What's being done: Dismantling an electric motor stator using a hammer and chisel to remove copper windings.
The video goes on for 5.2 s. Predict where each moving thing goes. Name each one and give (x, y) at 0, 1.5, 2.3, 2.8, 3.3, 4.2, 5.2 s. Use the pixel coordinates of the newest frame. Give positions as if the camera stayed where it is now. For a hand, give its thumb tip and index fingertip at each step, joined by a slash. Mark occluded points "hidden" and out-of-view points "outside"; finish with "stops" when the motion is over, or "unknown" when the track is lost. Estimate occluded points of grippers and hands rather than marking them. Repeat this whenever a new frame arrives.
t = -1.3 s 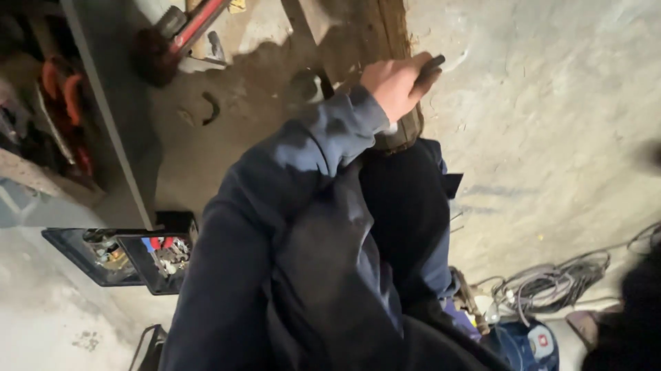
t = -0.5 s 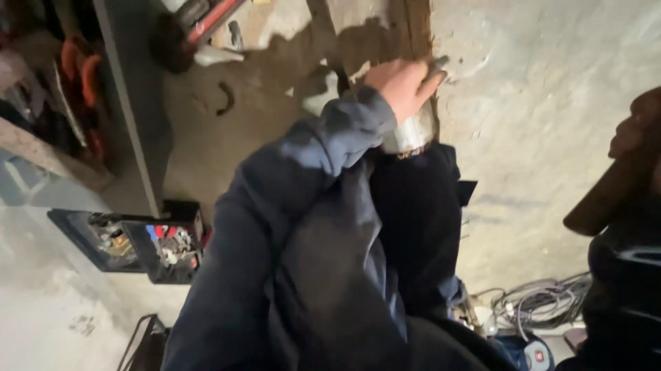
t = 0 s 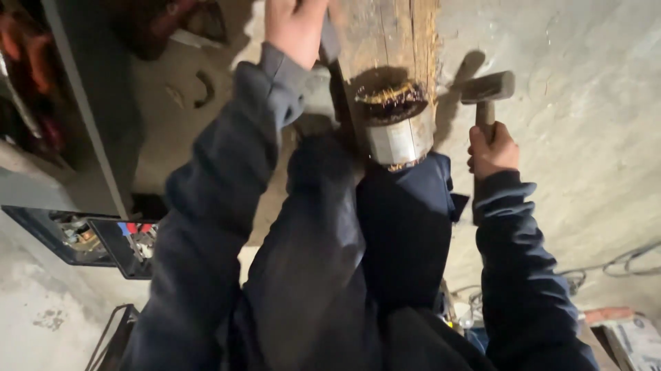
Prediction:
wooden-handled sledge hammer: (485, 113) (465, 63) (465, 63) (465, 63) (465, 63) (459, 98) (518, 67)
steel chisel: (328, 39) (399, 82) (337, 48) (376, 93) (376, 103) (403, 56) (400, 57)
motor stator with copper windings: (397, 126) (413, 98) (430, 96) (433, 99) (421, 101) (408, 110) (408, 110)
left hand: outside/(342, 8) (408, 98)/(415, 83) (358, 40)/(363, 36) (398, 117)/(397, 59) (410, 122)/(390, 80) (420, 62)/(429, 60) (409, 51)/(418, 53)
right hand: (476, 127)/(476, 132) (393, 145)/(475, 62) (426, 141)/(421, 83) (431, 147)/(429, 78) (427, 122)/(433, 90) (443, 113)/(470, 99) (510, 97)/(533, 59)

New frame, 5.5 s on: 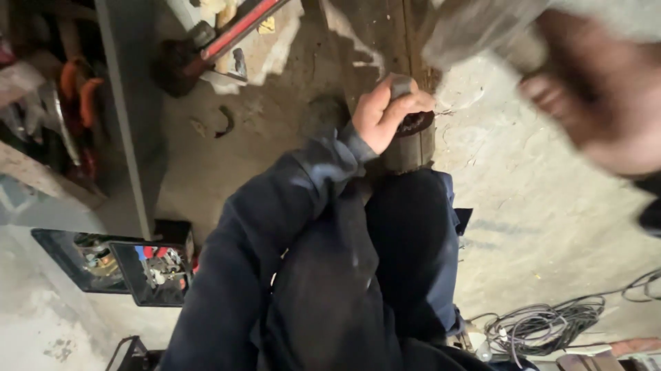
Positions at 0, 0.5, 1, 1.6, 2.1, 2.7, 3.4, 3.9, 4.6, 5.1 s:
wooden-handled sledge hammer: (516, 46) hidden hidden (527, 88) (479, 130) (464, 150) (464, 150) (464, 150) (464, 150) (474, 150)
steel chisel: (401, 90) (402, 84) (408, 73) (339, 41) (382, 91) (410, 121) (380, 143) (422, 188) (424, 212) (432, 196)
motor stator with copper windings: (409, 138) (409, 138) (409, 138) (409, 138) (396, 126) (413, 112) (398, 111) (411, 115) stops
left hand: (413, 95)/(420, 88) (415, 91)/(421, 86) (414, 89)/(426, 75) (344, 19)/(359, 16) (387, 109)/(384, 91) (400, 123)/(400, 110) (392, 151)/(402, 129) (429, 201)/(423, 192) (421, 205)/(435, 210) (443, 191)/(466, 182)
right hand: (499, 89)/(513, 28) (487, 78)/(479, 27) (482, 79)/(484, 35) (511, 106)/(525, 75) (468, 132)/(485, 118) (383, 148)/(455, 84) (384, 147)/(444, 100) unknown

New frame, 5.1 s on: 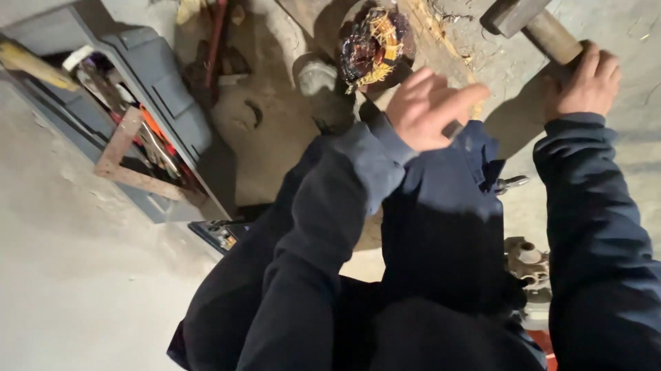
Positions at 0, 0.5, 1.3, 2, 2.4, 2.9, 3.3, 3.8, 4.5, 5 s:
wooden-handled sledge hammer: (547, 36) (573, 69) (521, 130) (569, 173) (574, 159) outside outside (600, 69) (585, 44) (582, 77)
steel chisel: (450, 129) (458, 98) (467, 84) (451, 95) (460, 91) (458, 82) (457, 81) (469, 96) hidden hidden
motor stator with copper windings: (376, 49) (376, 49) (376, 49) (376, 49) (376, 49) (376, 49) (376, 49) (376, 49) (377, 36) (404, 19)
left hand: (471, 115)/(486, 92) (477, 87)/(483, 52) (483, 68)/(495, 47) (484, 92)/(499, 78) (464, 76)/(471, 62) (464, 70)/(473, 41) (457, 65)/(472, 31) (470, 82)/(487, 61) (379, 105)/outside (385, 65)/outside
right hand: (553, 87)/(588, 53) (539, 112)/(556, 102) (535, 161)/(518, 148) (519, 170)/(525, 168) (522, 171)/(529, 161) outside/(620, 178) (651, 191)/(624, 171) (558, 95)/(551, 109) (545, 80)/(582, 54) (401, 81)/outside

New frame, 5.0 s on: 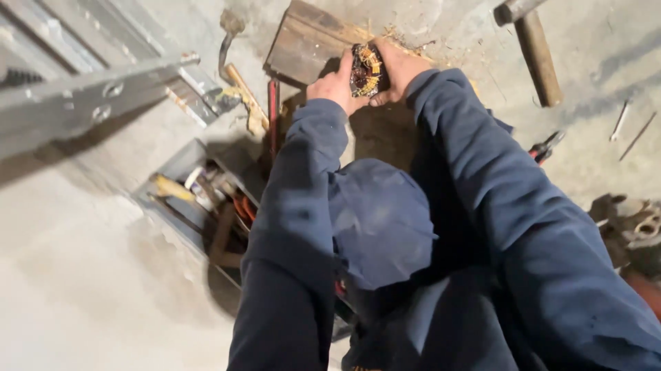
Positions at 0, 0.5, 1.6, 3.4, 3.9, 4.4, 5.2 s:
motor stator with copper windings: (369, 70) (370, 85) (397, 72) (407, 43) (401, 48) (423, 34) (427, 48)
left hand: (364, 103)/(345, 48) (364, 111)/(345, 53) (389, 102)/(350, 56) unknown
right hand: (375, 106)/(370, 42) (398, 111)/(396, 60) (414, 113)/(428, 54) (409, 68)/(424, 3) (412, 63)/(422, 13) (391, 57)/(440, 8) (406, 76)/(461, 21)

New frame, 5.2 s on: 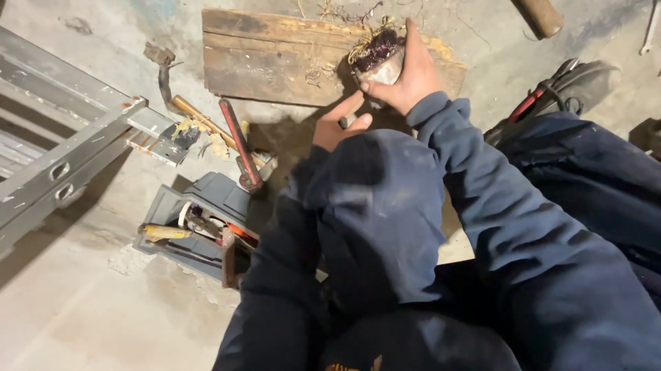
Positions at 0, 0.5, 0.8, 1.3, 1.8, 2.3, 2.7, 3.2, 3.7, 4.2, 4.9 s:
steel chisel: (344, 122) (347, 89) (344, 80) (339, 65) (314, 69) (321, 80) (333, 75) (340, 69) hidden hidden hidden
motor stator with copper windings: (379, 60) (390, 72) (374, 72) (348, 44) (321, 57) (325, 67) (323, 71) (335, 75) (336, 64) (339, 69) (354, 64)
left hand: (368, 119)/(359, 95) (370, 85)/(359, 55) (382, 80)/(375, 41) (365, 55)/(351, 35) (333, 57)/(335, 40) (337, 77)/(339, 55) (350, 65)/(347, 69) (352, 54)/(353, 65) (365, 90)/(346, 65) (372, 94)/(346, 60) (376, 98)/(354, 82)
right hand: (367, 85)/(414, 15) (388, 87)/(409, 30) (399, 63)/(401, 37) (383, 75)/(386, 34) (353, 53)/(354, 30) (359, 61)/(351, 41) (343, 58)/(336, 39) (349, 68)/(351, 53) (355, 54)/(347, 45) (337, 76)/(349, 54) (347, 51)/(357, 49)

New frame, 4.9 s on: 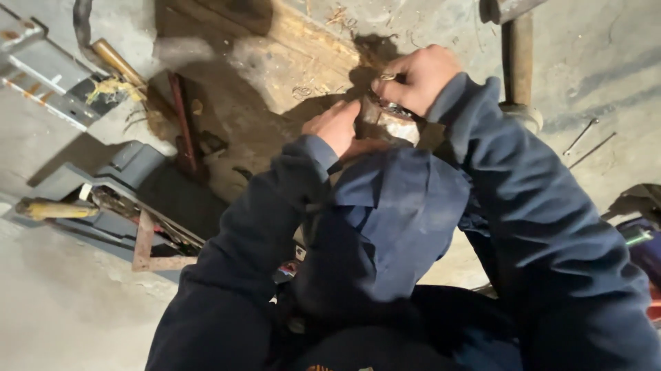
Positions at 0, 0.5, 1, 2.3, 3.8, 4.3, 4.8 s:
wooden-handled sledge hammer: (518, 39) (518, 39) (518, 39) (518, 39) (518, 39) (507, 58) (643, 190)
steel chisel: hidden hidden hidden (329, 145) (443, 155) (432, 148) (435, 125)
motor stator with copper windings: (390, 118) (401, 115) (413, 132) (398, 112) (455, 194) stops
left hand: (385, 146)/(358, 109) (387, 147)/(364, 98) (387, 152)/(374, 89) (350, 148)/(358, 119) (474, 173)/(461, 173) (460, 159)/(449, 154) (456, 138)/(429, 141)
right hand: (376, 88)/(382, 84) (424, 88)/(420, 66) (416, 133)/(425, 92) (421, 131)/(433, 93) (518, 93)/(541, 85) (494, 76)/(526, 61) (592, 214)/(645, 191)

